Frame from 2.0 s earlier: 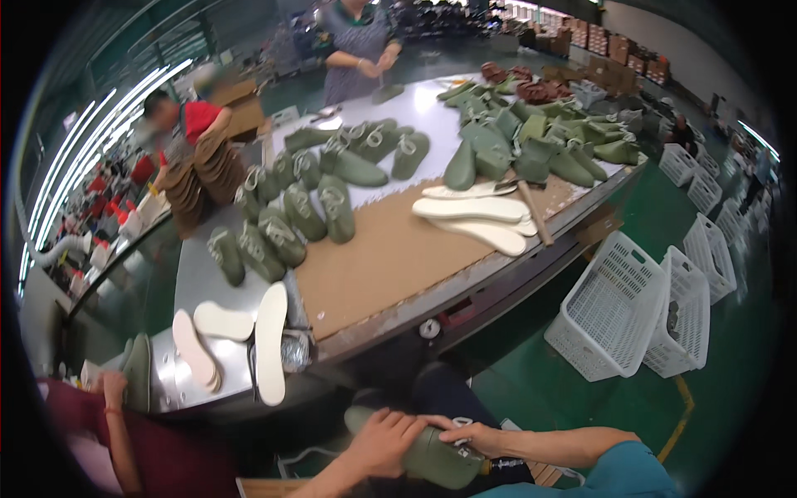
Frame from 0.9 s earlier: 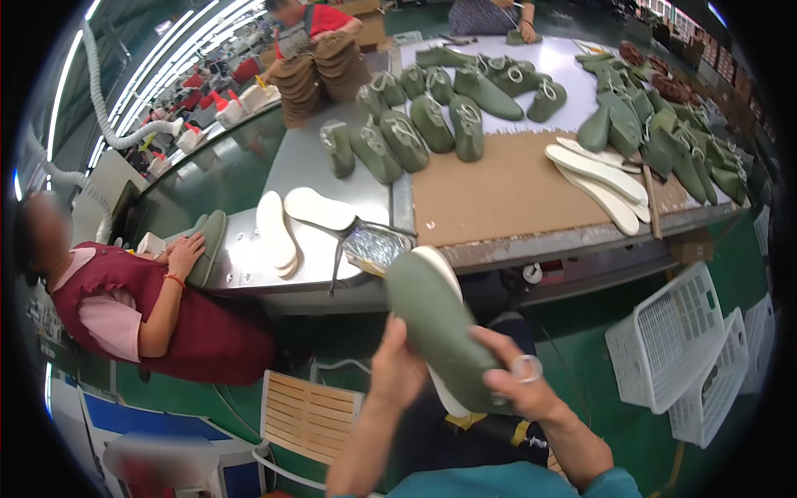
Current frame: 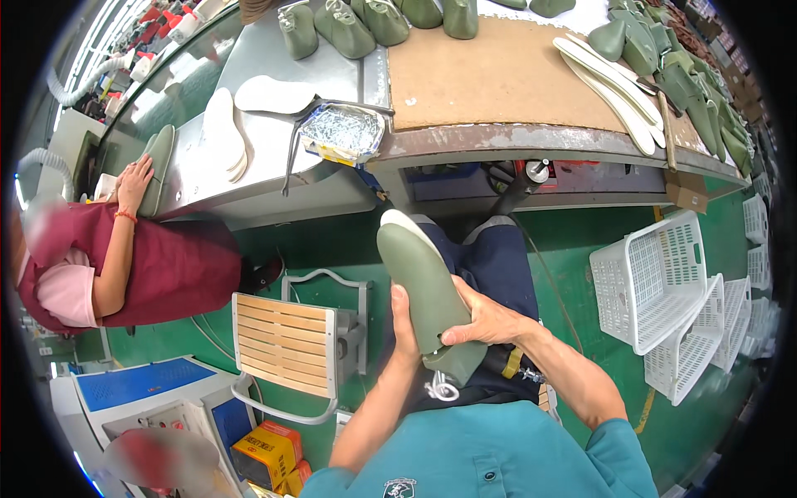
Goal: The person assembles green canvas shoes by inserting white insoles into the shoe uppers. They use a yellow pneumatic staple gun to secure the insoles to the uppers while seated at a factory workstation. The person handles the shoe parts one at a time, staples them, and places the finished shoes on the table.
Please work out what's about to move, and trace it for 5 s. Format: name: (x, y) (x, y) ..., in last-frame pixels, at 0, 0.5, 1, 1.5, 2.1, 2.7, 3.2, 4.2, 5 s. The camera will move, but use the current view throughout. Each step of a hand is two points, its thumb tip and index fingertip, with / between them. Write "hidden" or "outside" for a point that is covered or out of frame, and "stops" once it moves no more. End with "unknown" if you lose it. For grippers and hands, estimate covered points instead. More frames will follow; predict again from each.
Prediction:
green two-piece shoe last with white cord: (430, 301) (444, 297) (444, 296) (457, 295) (434, 313) (449, 301) (442, 297) (446, 291) (420, 280)
white insole: (411, 229) (464, 258) (464, 261) (481, 261) (434, 285) (477, 214) (467, 147) (467, 147) hidden
left hand: (392, 284)/(429, 266) (429, 360)/(414, 319) (417, 340)/(405, 320) (444, 340)/(416, 312) (497, 363)/(478, 315) (456, 331)/(475, 283) (465, 325)/(492, 275) (480, 305)/(475, 279) (485, 292)/(478, 271)
right hand: (443, 343)/(430, 277) (453, 300)/(451, 269) (452, 315)/(458, 275) (462, 301)/(462, 274) (441, 296)/(425, 289) (510, 231)/(527, 207) (498, 329)/(481, 293) (492, 290)/(496, 278) (523, 260)/(524, 264)

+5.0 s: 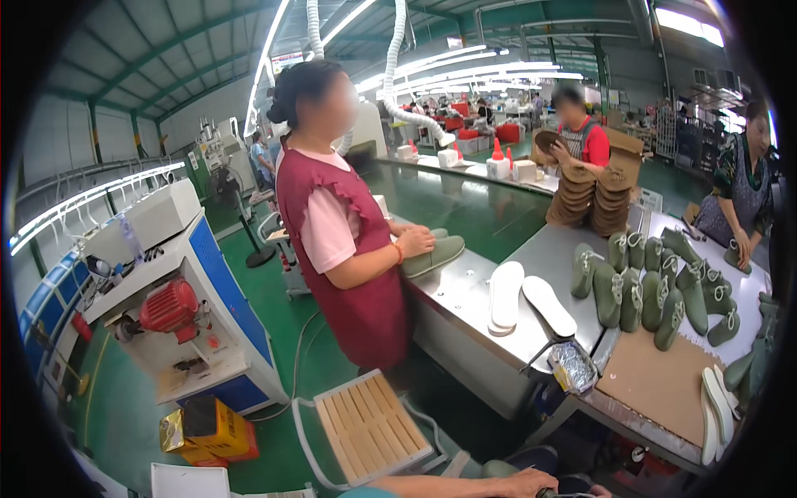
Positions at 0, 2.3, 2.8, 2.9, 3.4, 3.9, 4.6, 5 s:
green two-piece shoe last with white cord: (517, 477) hidden hidden hidden (510, 496) (514, 489) outside outside
white insole: hidden (459, 484) (471, 484) (476, 483) (459, 471) (507, 451) (521, 481) (589, 438)
left hand: outside/(550, 497) (469, 484)/(450, 486) (467, 494)/(460, 492) (474, 493)/(467, 492) (459, 481)/(451, 468) (506, 471)/(504, 449) outside/(546, 469) (592, 462)/(613, 402)

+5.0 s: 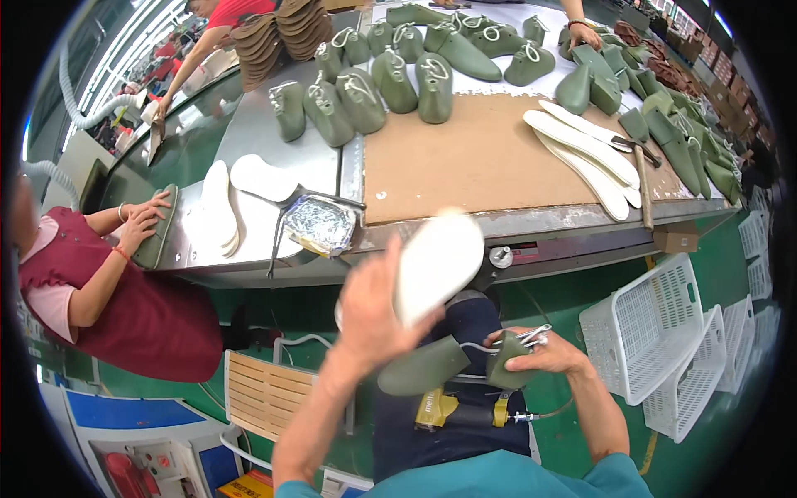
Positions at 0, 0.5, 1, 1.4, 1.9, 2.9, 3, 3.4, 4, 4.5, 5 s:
green two-piece shoe last with white cord: (455, 364) (467, 355) (451, 361) (449, 362) (444, 363) (445, 362) (444, 362) (443, 362) (412, 347) (426, 394) (431, 371)
white insole: (423, 274) (387, 191) (387, 191) (387, 191) (387, 191) (387, 191) (387, 191) (387, 191) (399, 202) (418, 347) (405, 335)
left hand: (440, 312)/(396, 237) (479, 376)/(469, 317) (482, 364)/(475, 342) (483, 363)/(473, 343) (483, 363)/(473, 342) (469, 372)/(462, 340) (469, 371)/(461, 340) (467, 371)/(459, 344) (411, 355)/(400, 337) (435, 416)/(455, 398) (434, 393)/(446, 365)
right hand: (506, 369)/(493, 341) (488, 363)/(479, 333) (486, 348)/(490, 342) (501, 352)/(499, 342) (498, 349)/(494, 341) (484, 351)/(485, 333) (484, 350)/(485, 332) (485, 347)/(487, 330) (436, 192)/(438, 171) (455, 364)/(436, 384) (430, 369)/(411, 347)

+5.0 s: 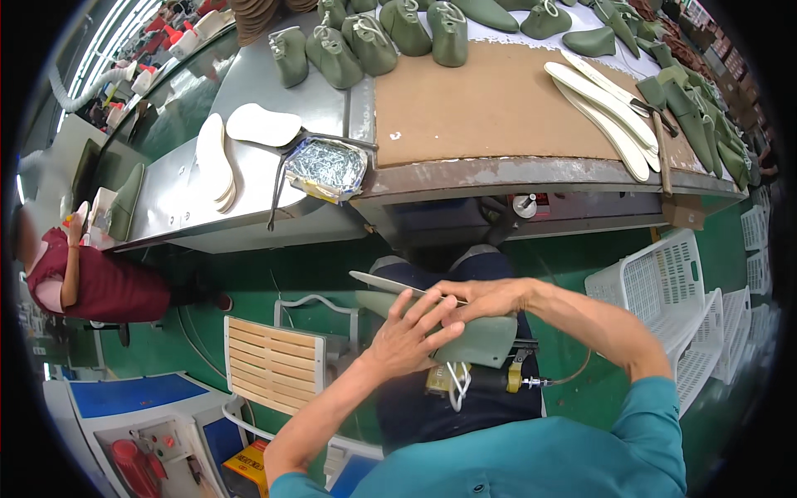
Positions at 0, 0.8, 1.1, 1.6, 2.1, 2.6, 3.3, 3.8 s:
green two-piece shoe last with white cord: (446, 330) (445, 314) (438, 313) (361, 289) (392, 388) (403, 392) (418, 322) (434, 315)
white insole: (417, 291) (426, 305) (425, 307) (311, 244) (341, 345) (355, 337) (403, 290) (433, 302)
wooden-handled hammer: (663, 147) (663, 147) (663, 147) (662, 143) (617, 209) (530, 318) (550, 131) (556, 149)
left hand: (448, 355)/(464, 323) (462, 335)/(458, 285) (458, 335)/(451, 289) (374, 286)/(367, 261) (374, 380)/(402, 354) (394, 388)/(416, 360) (431, 330)/(412, 287) (472, 315)/(469, 267)
right hand: (446, 328)/(423, 305) (481, 319)/(477, 280) (481, 327)/(468, 278) (657, 162)/(659, 144) (629, 244)/(631, 194) (569, 358)/(544, 314) (572, 158)/(560, 136) (464, 397)/(460, 363)

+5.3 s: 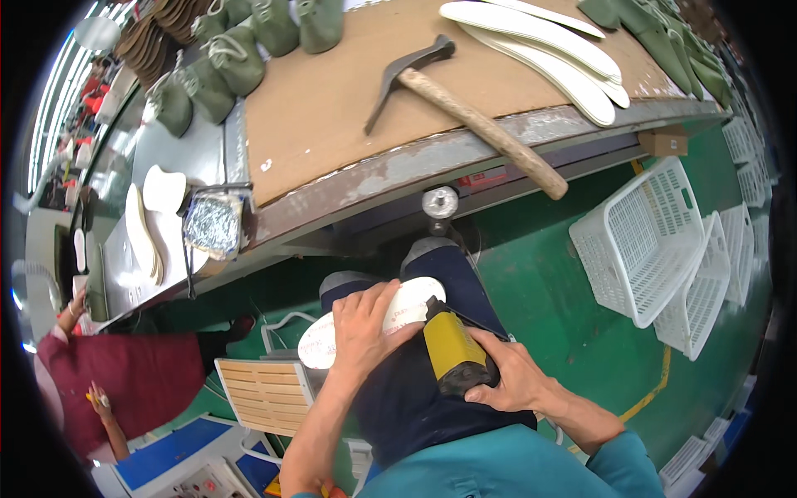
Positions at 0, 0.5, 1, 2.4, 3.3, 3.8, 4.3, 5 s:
yellow pneumatic staple gun: (458, 351) (448, 346) (370, 378) (440, 385) (446, 391) stops
green shoe last with white cord: (207, 90) (207, 90) (207, 90) (207, 90) (207, 90) (207, 90) (207, 111) (199, 107)
white insole with red print: (545, 15) (545, 15) (545, 15) (545, 15) (545, 15) (545, 15) (528, 14) (573, 36)
left hand: (413, 326)/(396, 284) (416, 324)/(401, 282) (370, 370)/(343, 335) (123, 304)/(117, 316) (180, 186)/(158, 171) (204, 96)/(176, 98) (204, 117)/(194, 104) (158, 114)/(149, 116)
right hand: (460, 398)/(468, 328) (449, 393)/(462, 332) (388, 415)/(396, 357) (441, 392)/(440, 365) (588, 61)/(596, 44) (590, 67)/(586, 42) (578, 43)/(581, 37) (593, 55)/(604, 59)

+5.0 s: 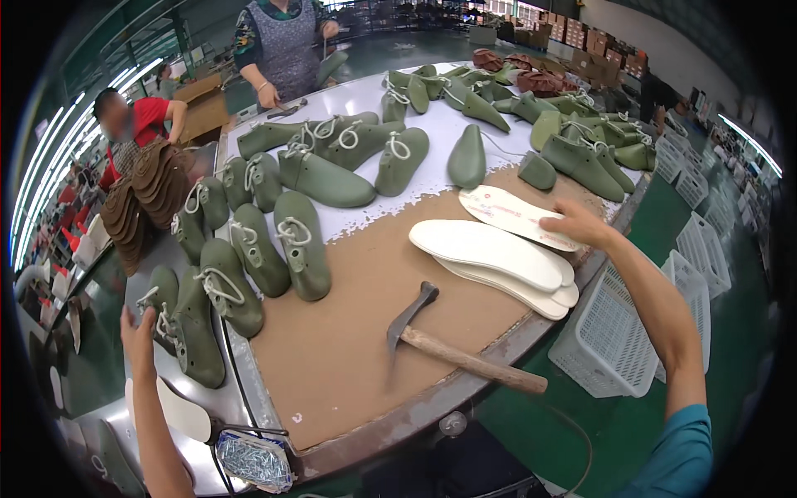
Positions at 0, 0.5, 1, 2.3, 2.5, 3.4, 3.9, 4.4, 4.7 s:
green shoe last with white cord: (161, 303) (159, 323) (179, 436) outside (364, 496) (434, 495) outside outside hidden
white insole with red print: (519, 217) (538, 201) (505, 283) (356, 365) stops
white insole with red print: (486, 251) (486, 251) (486, 251) (428, 359) (356, 486) outside outside outside outside
left hand: (147, 311)/(134, 305) (147, 340)/(155, 329) outside/(193, 462) outside outside (459, 497)/(436, 472) (459, 497)/(439, 473) outside/(445, 471) outside
right hand: (538, 223)/(546, 217) (562, 208)/(561, 208) (536, 308)/(504, 304) (477, 424)/(470, 391) outside outside outside outside/(505, 490) outside

